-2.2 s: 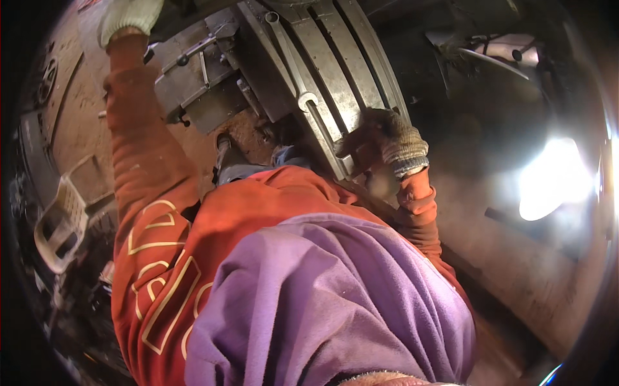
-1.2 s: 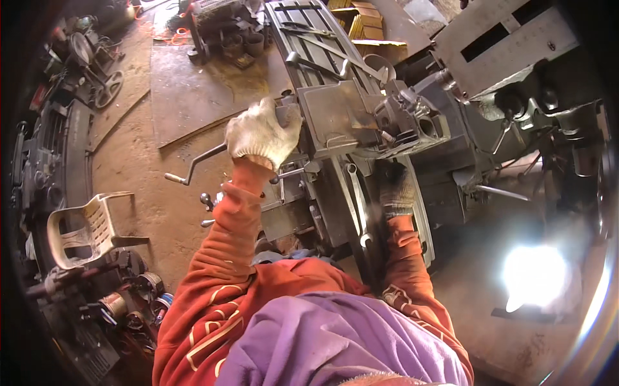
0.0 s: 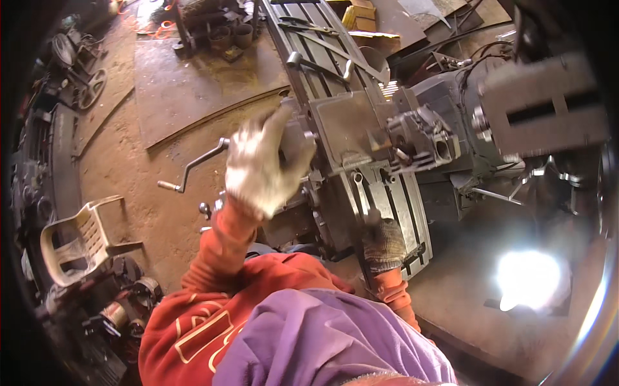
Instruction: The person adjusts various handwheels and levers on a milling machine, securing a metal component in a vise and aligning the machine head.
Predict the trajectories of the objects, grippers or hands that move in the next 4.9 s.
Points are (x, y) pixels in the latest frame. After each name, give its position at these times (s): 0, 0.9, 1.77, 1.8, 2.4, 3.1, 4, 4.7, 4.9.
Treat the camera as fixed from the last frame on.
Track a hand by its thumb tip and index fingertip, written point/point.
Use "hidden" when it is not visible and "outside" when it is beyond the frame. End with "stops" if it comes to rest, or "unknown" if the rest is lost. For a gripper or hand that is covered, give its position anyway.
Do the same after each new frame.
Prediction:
steel combination wrench: (365, 203) (329, 119) (333, 88) (333, 87) (335, 76) hidden hidden (285, 90) (287, 82)
left hand: (304, 147)/(287, 114) (307, 141)/(314, 138) (334, 73)/(331, 74) (334, 74)/(332, 74) (333, 82)/(321, 73) (327, 79)/(314, 70) (307, 92)/(303, 99) (279, 102)/(261, 101) (277, 97)/(254, 99)
right hand: (366, 227)/(373, 217) (293, 174)/(309, 173) (382, 225)/(392, 227) (381, 226)/(392, 227) (383, 222)/(386, 226) (380, 222)/(393, 224) (250, 204)/(257, 194) (243, 142)/(240, 144) (244, 146)/(242, 147)

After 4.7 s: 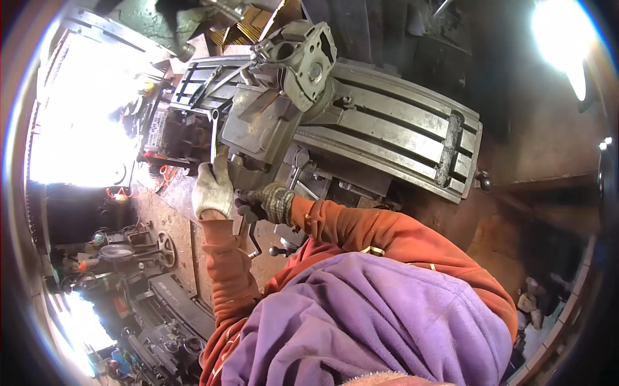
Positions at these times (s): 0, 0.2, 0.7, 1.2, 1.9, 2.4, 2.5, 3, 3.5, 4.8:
steel combination wrench: (214, 145) (211, 140) (226, 143) (219, 147) (190, 159) (389, 118) (400, 109) (381, 121) hidden hidden
left hand: (217, 155)/(217, 163) (213, 154)/(214, 166) (219, 167)/(221, 179) (213, 164)/(216, 175) (199, 170)/(206, 181) (379, 192)/(369, 162) (358, 184)/(347, 158) (231, 152)/(220, 150) (234, 150)/(224, 151) (234, 150)/(229, 151)
right hand: (239, 192)/(240, 195) (240, 194)/(240, 196) (270, 199)/(273, 202) (353, 102)/(354, 96) (354, 101)/(355, 92) (375, 138)/(370, 140) (387, 128)/(386, 134) (381, 121)/(379, 109) (356, 95)/(347, 79) (354, 85)/(333, 74)

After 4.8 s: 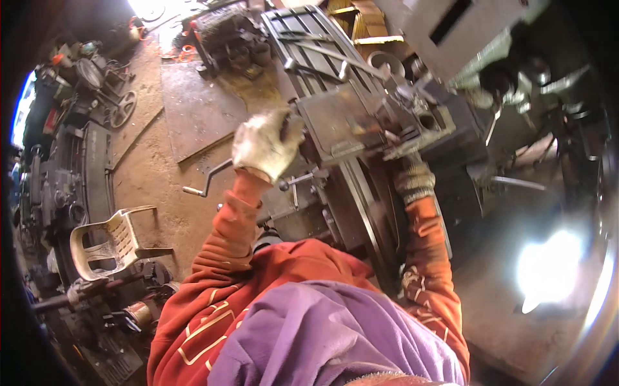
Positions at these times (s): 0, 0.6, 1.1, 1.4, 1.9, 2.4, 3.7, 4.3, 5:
steel combination wrench: hidden hidden hidden hidden (389, 208) (407, 188) (407, 197) (417, 179) (388, 221)
left hand: (294, 122)/(286, 115) (303, 138)/(296, 120) (319, 80)/(312, 71) (323, 77)/(322, 67) (276, 143)/(278, 123) (278, 136)/(269, 119) stops
right hand: (399, 160)/(395, 139) (395, 168)/(402, 150) (402, 180)/(409, 169) (395, 176)/(404, 166) (395, 232)/(399, 225) (412, 206)/(417, 206) (417, 214)/(411, 207) (428, 181)/(426, 173) (393, 224)/(393, 219)

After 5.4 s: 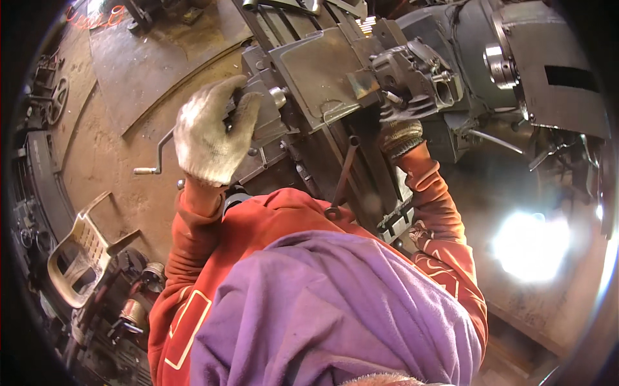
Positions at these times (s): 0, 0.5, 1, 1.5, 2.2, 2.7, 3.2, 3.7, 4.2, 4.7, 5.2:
steel combination wrench: (342, 178) hidden hidden hidden (394, 150) (390, 135) (384, 135) (378, 135) (386, 132) (392, 130) (363, 148)
left hand: (248, 99)/(240, 80) (286, 169)/(279, 171) (254, 176)/(264, 166) (258, 182)/(259, 174) (274, 99)/(263, 72) (263, 85)/(249, 65) (266, 87)/(250, 71) (271, 94)/(257, 76) (272, 90)/(257, 76) (275, 103)/(260, 75) (262, 134)/(261, 78)
right hand: (381, 110)/(382, 98) (380, 112)/(376, 96) (385, 102)/(387, 88) (333, 173)/(337, 160) (378, 161)/(385, 146) (392, 141)/(388, 133) (393, 127)/(387, 124) (362, 156)/(355, 149) (399, 128)/(394, 120) (401, 144)/(401, 138) (334, 159)/(334, 163)

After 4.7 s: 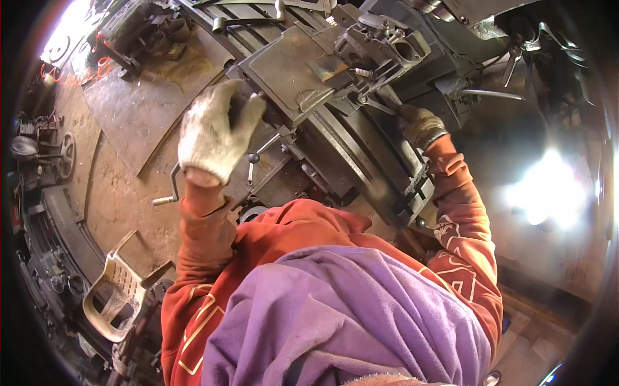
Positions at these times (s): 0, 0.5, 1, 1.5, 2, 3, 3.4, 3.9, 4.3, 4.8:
steel combination wrench: (385, 109) (362, 137) (383, 136) (381, 108) (384, 109) (394, 123) (378, 95) (380, 108) (388, 111) (361, 134)
left hand: (258, 108)/(239, 87) (254, 140)/(241, 90) (253, 138)/(238, 94) (231, 118)/(221, 94) (232, 118)/(228, 98) (241, 109)/(227, 99) (233, 107)/(222, 99) (236, 109)/(224, 100) (243, 124)/(231, 97) (253, 130)/(240, 100)
right hand: (399, 121)/(398, 115) (336, 151)/(338, 155) (360, 158)/(361, 155) (394, 124)/(399, 126) (399, 119)/(405, 115) (399, 142)/(401, 142) (398, 99)/(405, 98) (393, 113)/(401, 116) (403, 124)/(410, 125) (340, 148)/(340, 154)

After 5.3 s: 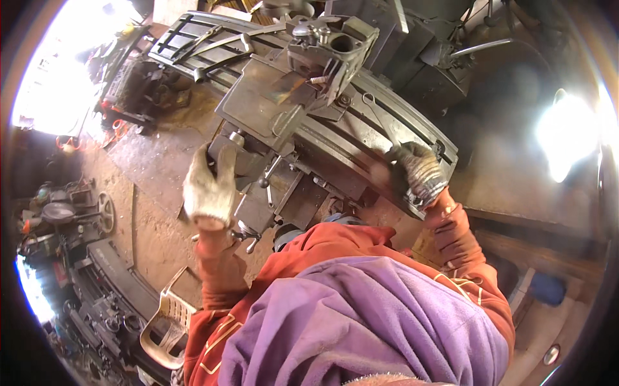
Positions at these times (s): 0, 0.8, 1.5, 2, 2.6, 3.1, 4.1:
steel combination wrench: (385, 127) (379, 132) (370, 115) (365, 92) (375, 92) (398, 135) (370, 94)
left hand: (230, 150)/(214, 148) (221, 144)/(208, 151) (221, 144)/(207, 149) (222, 146)/(208, 150) (214, 142)/(196, 156) (212, 146)/(198, 157) (222, 138)/(207, 153)
right hand: (390, 152)/(392, 155) (402, 154)/(401, 148) (395, 128)/(390, 126) (395, 81)/(393, 76) (400, 100)/(393, 92) (417, 145)/(410, 137) (392, 98)/(390, 95)

